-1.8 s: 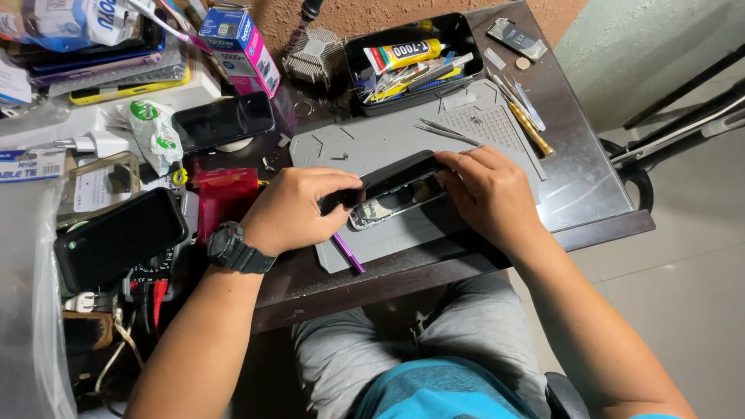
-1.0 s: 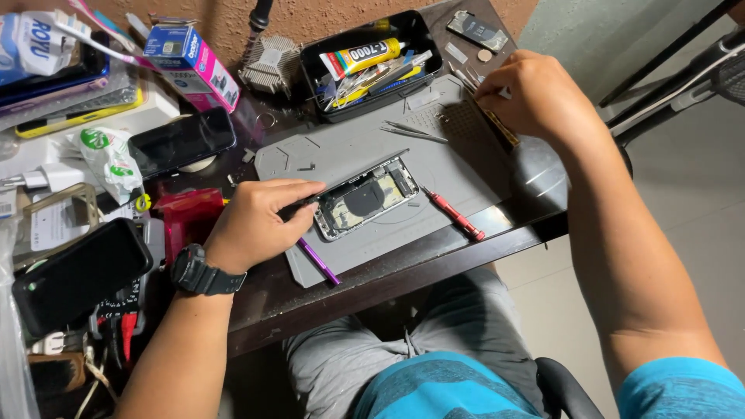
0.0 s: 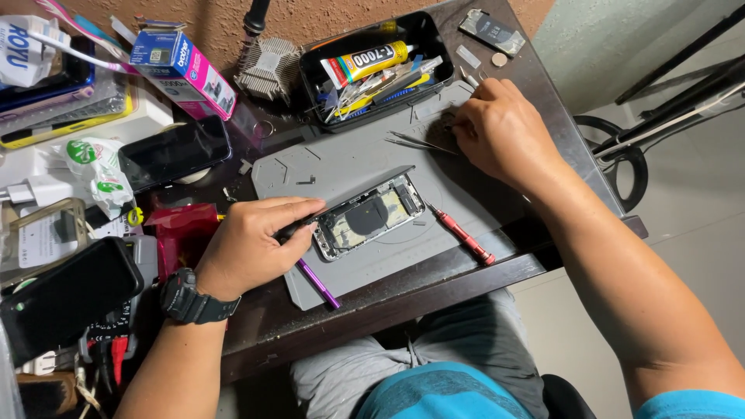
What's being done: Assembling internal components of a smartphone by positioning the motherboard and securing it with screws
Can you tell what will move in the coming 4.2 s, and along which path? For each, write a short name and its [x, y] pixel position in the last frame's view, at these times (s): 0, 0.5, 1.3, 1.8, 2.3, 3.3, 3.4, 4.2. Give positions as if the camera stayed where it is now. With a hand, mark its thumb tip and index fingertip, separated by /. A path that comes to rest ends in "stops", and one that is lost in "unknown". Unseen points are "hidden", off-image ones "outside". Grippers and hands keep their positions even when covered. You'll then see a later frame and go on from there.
small metal shield plate: [449, 126] [466, 129] [413, 211] [395, 218] [373, 235] [396, 230] stops
left hand: [309, 224]/[321, 205] [309, 222]/[321, 204] [306, 215]/[318, 195] [305, 214]/[317, 191] [301, 213]/[314, 194] stops
right hand: [462, 127]/[463, 121] [475, 137]/[481, 113] [426, 206]/[425, 199] [409, 207]/[407, 201] [392, 233]/[394, 223] [404, 238]/[410, 220] stops

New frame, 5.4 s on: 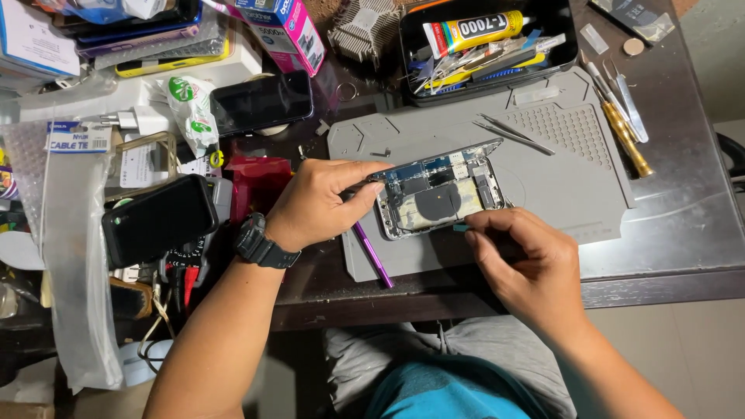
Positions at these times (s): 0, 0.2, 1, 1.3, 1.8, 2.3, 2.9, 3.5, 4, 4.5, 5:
small metal shield plate: [461, 227] [461, 225] [472, 221] [471, 223] [466, 228] [460, 230] [458, 228] [464, 229] [471, 229] [477, 224] [484, 217]
right hand: [471, 234]/[467, 226] [473, 232]/[468, 225] [483, 232]/[483, 215] [476, 237]/[479, 218] [472, 239]/[471, 221] [467, 233]/[464, 226] [473, 233]/[472, 229] [479, 231]/[473, 227] [485, 227]/[502, 214] [490, 222]/[504, 204] [497, 222]/[489, 208]

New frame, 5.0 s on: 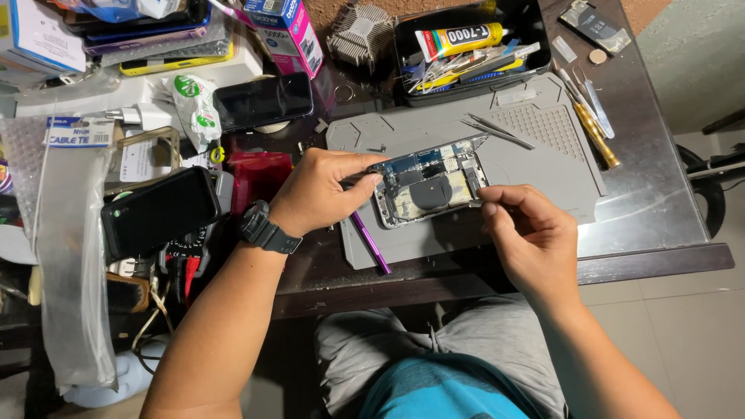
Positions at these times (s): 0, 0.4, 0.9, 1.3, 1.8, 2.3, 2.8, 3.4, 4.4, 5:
opened smartphone with hinged screen: [428, 178] [429, 179] [428, 179] [429, 176] [428, 179] [425, 174] [422, 171] [417, 167] [418, 164] [418, 161]
small metal shield plate: [476, 204] [464, 207] [448, 209] [445, 211] [445, 215] [444, 219] [424, 201] [411, 193] stops
left hand: [374, 177]/[389, 161] [375, 178]/[390, 162] [369, 198]/[392, 187] [368, 195]/[389, 183] [373, 181]/[393, 167] [366, 177]/[382, 157] [369, 176]/[383, 158] stops
right hand: [488, 208]/[480, 195] [476, 211]/[469, 201] [459, 218]/[453, 217] [457, 220]/[449, 215] [458, 225]/[452, 215] [458, 226]/[455, 216] [437, 201]/[433, 190] [419, 190]/[418, 185] [425, 189]/[421, 181] [425, 188]/[417, 185]

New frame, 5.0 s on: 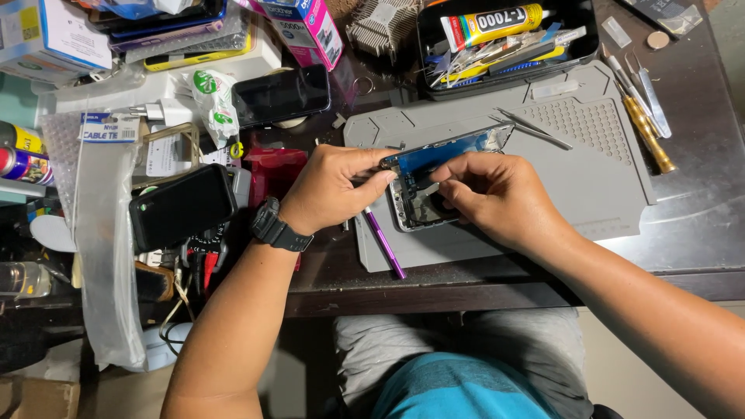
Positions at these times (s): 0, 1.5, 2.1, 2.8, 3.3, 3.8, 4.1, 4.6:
small metal shield plate: [428, 190] [437, 182] [434, 185] [431, 181] [434, 186] [443, 172] [444, 173] [444, 179]
right hand: [443, 190]/[435, 186] [447, 181]/[446, 182] [446, 190]/[444, 183] [443, 194]/[442, 183] [447, 189]/[445, 184] [450, 186]/[448, 182] [450, 183]/[448, 176] [452, 178]/[449, 176]

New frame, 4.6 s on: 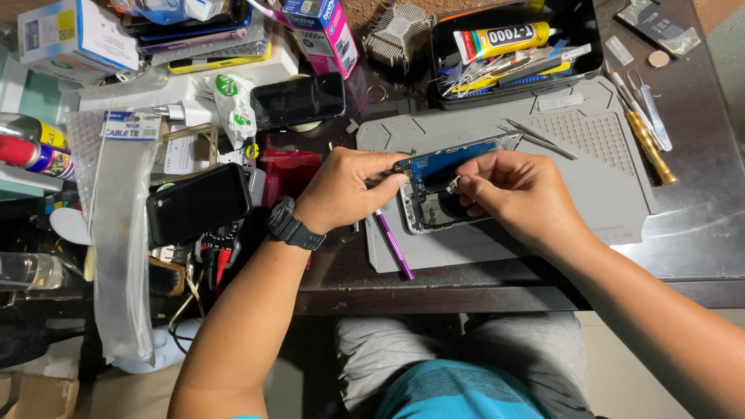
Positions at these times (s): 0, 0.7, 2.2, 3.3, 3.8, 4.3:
opened smartphone with hinged screen: [445, 171] [447, 173] [453, 178] [452, 179] [445, 183] [460, 190]
left hand: [398, 177]/[412, 159] [397, 176]/[411, 160] [401, 192]/[419, 179] [355, 131]/[366, 121] [411, 192]/[426, 177] [406, 197]/[424, 182]
right hand: [462, 183]/[459, 181] [462, 188]/[462, 170] [453, 207]/[444, 201] [458, 213]/[449, 204] [457, 212]/[449, 203] [582, 133]/[576, 123]

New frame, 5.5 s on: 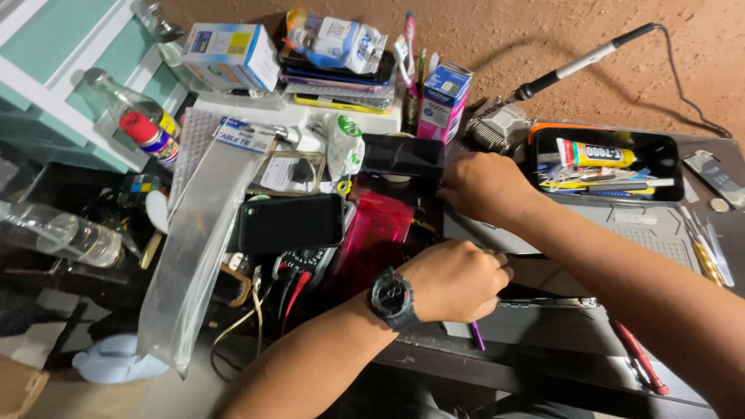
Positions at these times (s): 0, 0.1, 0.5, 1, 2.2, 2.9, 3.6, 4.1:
opened smartphone with hinged screen: [536, 285] [537, 287] [535, 288] [536, 288] [542, 274] stops
left hand: [497, 297]/[488, 286] [497, 296]/[487, 286] [496, 294]/[488, 287] [495, 298]/[487, 288] [494, 266]/[516, 256] [494, 256]/[518, 251] stops
right hand: [442, 191]/[450, 187] [442, 191]/[452, 187] [439, 188]/[457, 186] [450, 182]/[455, 181] [565, 337]/[569, 330] [563, 338]/[563, 329] [557, 339]/[559, 335] [553, 348]/[563, 356]

